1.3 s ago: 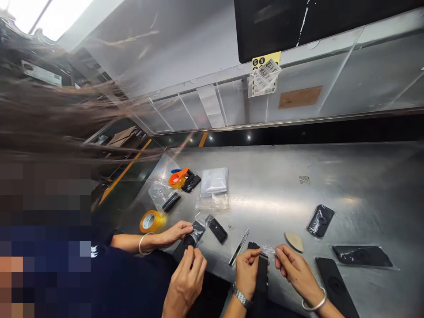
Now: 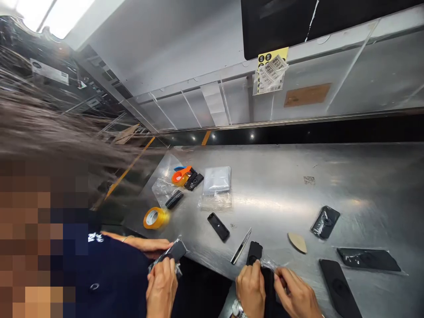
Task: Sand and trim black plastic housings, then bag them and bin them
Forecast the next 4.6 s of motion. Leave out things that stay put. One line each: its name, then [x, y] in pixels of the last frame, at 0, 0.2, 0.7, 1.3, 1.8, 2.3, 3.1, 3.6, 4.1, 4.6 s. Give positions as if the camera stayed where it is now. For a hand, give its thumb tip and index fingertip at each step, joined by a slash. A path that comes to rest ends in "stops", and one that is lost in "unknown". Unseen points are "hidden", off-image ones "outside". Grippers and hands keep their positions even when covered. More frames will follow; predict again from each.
black plastic housing: [267, 287] [268, 287] [266, 285] [264, 280] [265, 288] [268, 293] [259, 295] [262, 302] [259, 303] [264, 311]
clear plastic bag: [268, 265] [269, 266] [271, 267] [269, 269] [266, 270] [269, 276] [255, 273] [260, 285] [254, 283] [257, 286]
left hand: [245, 268]/[248, 255] [210, 266]/[207, 252] [185, 253]/[198, 242] [229, 268]/[232, 257] [254, 276]/[262, 295] unknown
right hand: [277, 276]/[275, 280] [278, 277]/[275, 280] [271, 283]/[272, 285] [260, 275]/[256, 278] [268, 277]/[262, 276] [263, 284]/[261, 274] [259, 291]/[255, 288] [260, 310]/[251, 301] [261, 299]/[259, 299] [260, 287]/[276, 307]

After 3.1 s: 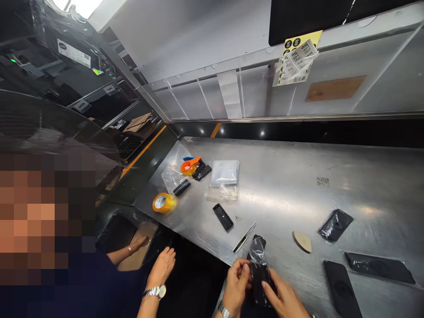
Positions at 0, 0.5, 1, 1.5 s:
black plastic housing: [260, 283] [264, 290] [262, 290] [266, 297]
clear plastic bag: [258, 263] [263, 274] [258, 271] [261, 275]
right hand: [261, 279]/[256, 276] [262, 296]/[252, 287] [263, 286]/[260, 287] [263, 275]/[278, 295]

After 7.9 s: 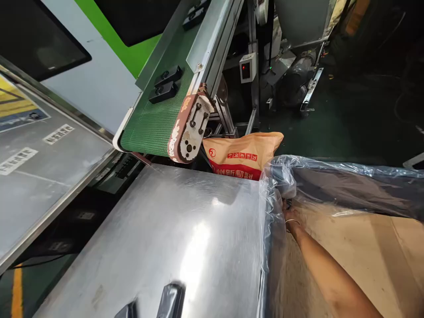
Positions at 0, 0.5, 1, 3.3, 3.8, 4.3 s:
black housing in clear bag: hidden hidden [175, 304] [296, 218] [295, 222] [294, 212]

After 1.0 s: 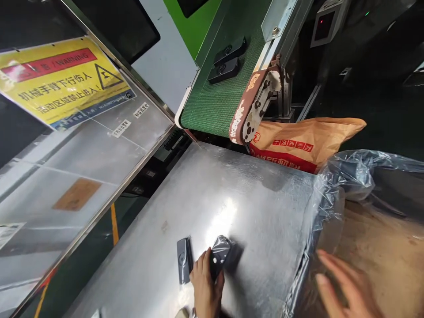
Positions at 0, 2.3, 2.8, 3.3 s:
black housing in clear bag: [222, 253] [353, 225] [350, 229] [358, 218]
right hand: [324, 276]/[327, 253] [359, 230]/[367, 227] [356, 225]/[361, 226] [369, 245]/[357, 238]

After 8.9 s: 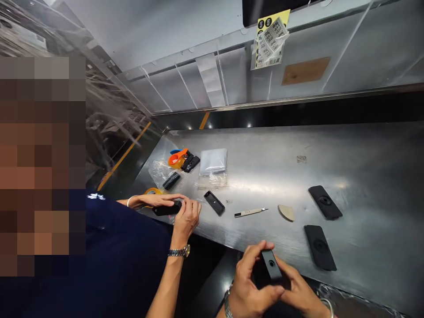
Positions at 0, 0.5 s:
black plastic housing: [270, 267] [251, 257]
left hand: [278, 291]/[263, 243] [228, 243]/[230, 225]
right hand: [275, 290]/[262, 256] [256, 289]/[255, 248]

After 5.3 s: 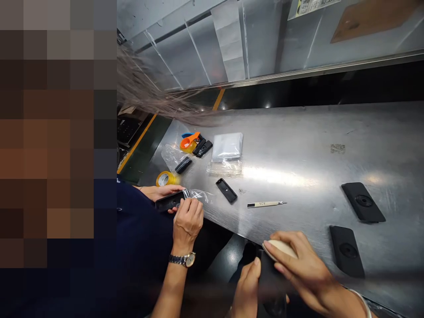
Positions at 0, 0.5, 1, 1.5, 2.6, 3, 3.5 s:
black plastic housing: [272, 284] [264, 282] [245, 266] [230, 263] [235, 257] [254, 267] [271, 261]
beige sanding block: [282, 250] [286, 231] hidden hidden [274, 252] [277, 252] [288, 258]
left hand: [193, 204]/[204, 210] [194, 202]/[197, 204] [191, 199]/[195, 203] [218, 232]/[239, 237] [225, 238]/[222, 217] [263, 267]/[246, 236] [261, 276]/[252, 239]
right hand: [282, 268]/[264, 247] [286, 243]/[271, 227] [276, 255]/[246, 236] [263, 241]/[235, 227] [277, 251]/[265, 234] [263, 254]/[264, 235] [273, 234]/[266, 240]

